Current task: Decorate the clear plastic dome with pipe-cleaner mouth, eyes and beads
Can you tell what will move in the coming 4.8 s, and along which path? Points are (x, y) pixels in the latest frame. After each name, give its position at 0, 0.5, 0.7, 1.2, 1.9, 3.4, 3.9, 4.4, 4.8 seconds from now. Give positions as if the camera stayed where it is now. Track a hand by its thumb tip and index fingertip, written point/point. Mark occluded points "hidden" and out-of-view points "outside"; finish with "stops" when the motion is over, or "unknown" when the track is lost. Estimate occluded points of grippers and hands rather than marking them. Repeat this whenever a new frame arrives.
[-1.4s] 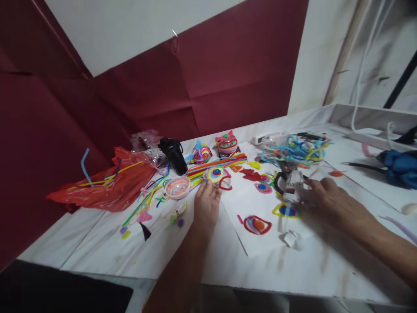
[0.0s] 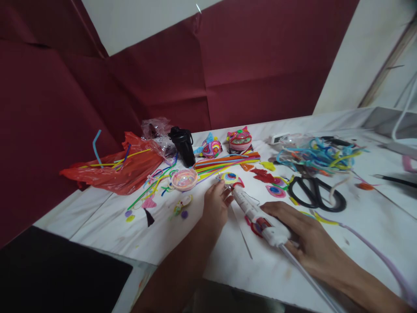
white hot glue gun: (262, 219) (261, 218) (260, 218) (255, 216) (252, 215) (245, 216) (245, 216) (242, 217) (242, 217)
right hand: (282, 233)/(261, 213) (283, 230)/(260, 213) (284, 232)/(258, 211) (280, 229)/(255, 210) (275, 228)/(253, 212) (267, 228)/(250, 210) stops

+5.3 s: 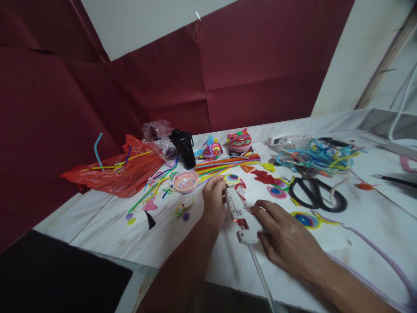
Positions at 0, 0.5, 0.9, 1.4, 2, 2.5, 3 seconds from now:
white hot glue gun: (242, 218) (242, 218) (242, 218) (244, 220) (247, 224) (251, 224) (254, 221)
right hand: (265, 229)/(249, 211) (266, 229)/(248, 213) (266, 228)/(250, 215) (268, 230)/(252, 214) (273, 235)/(255, 216) (278, 238)/(259, 217) (280, 235)/(262, 214)

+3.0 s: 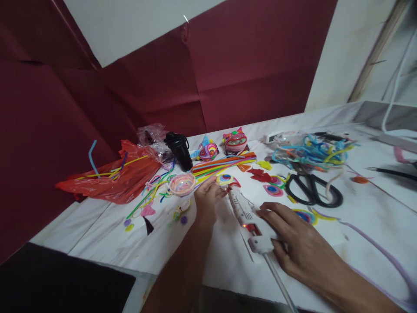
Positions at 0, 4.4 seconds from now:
clear plastic dome with red pipe-cleaner mouth: (227, 182) (224, 196)
left hand: (220, 182)/(216, 177) (219, 188)/(216, 186)

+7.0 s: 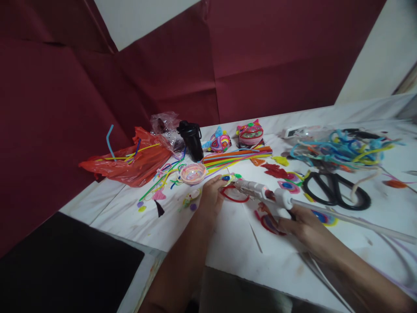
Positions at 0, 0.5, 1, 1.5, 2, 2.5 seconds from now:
right hand: (277, 221)/(265, 211) (278, 222)/(281, 222) (276, 222)/(278, 223) (277, 221)/(278, 221) (274, 221)/(280, 225) (279, 219)/(280, 221)

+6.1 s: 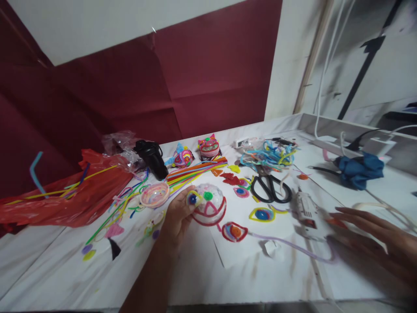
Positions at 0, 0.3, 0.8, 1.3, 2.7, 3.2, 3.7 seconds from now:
clear plastic dome with red pipe-cleaner mouth: (207, 205) (201, 200) (202, 199) (200, 200) (199, 208) (200, 213) (199, 217)
left hand: (196, 204)/(194, 188) (192, 201)/(189, 187) (192, 199)/(189, 184) (193, 199)/(191, 186) (190, 205)/(190, 198) (190, 210)/(192, 200) (191, 215)/(192, 202)
right hand: (343, 232)/(328, 215) (306, 208)/(297, 209) (268, 212)/(258, 212) (274, 211)/(266, 209) (285, 210)/(278, 211) (286, 202)/(287, 205) (276, 198)/(273, 202)

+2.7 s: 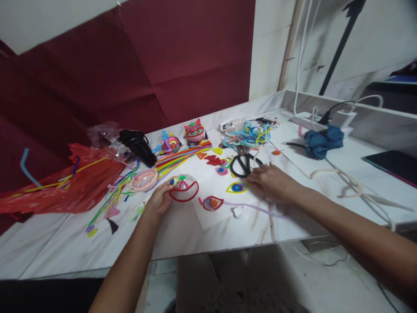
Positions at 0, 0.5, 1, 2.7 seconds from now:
left hand: (174, 186)/(174, 180) (174, 190)/(176, 181) (173, 193)/(175, 183) (167, 177)/(163, 172)
right hand: (254, 182)/(250, 184) (256, 176)/(258, 178) (244, 172)/(243, 176) (299, 200)/(288, 188)

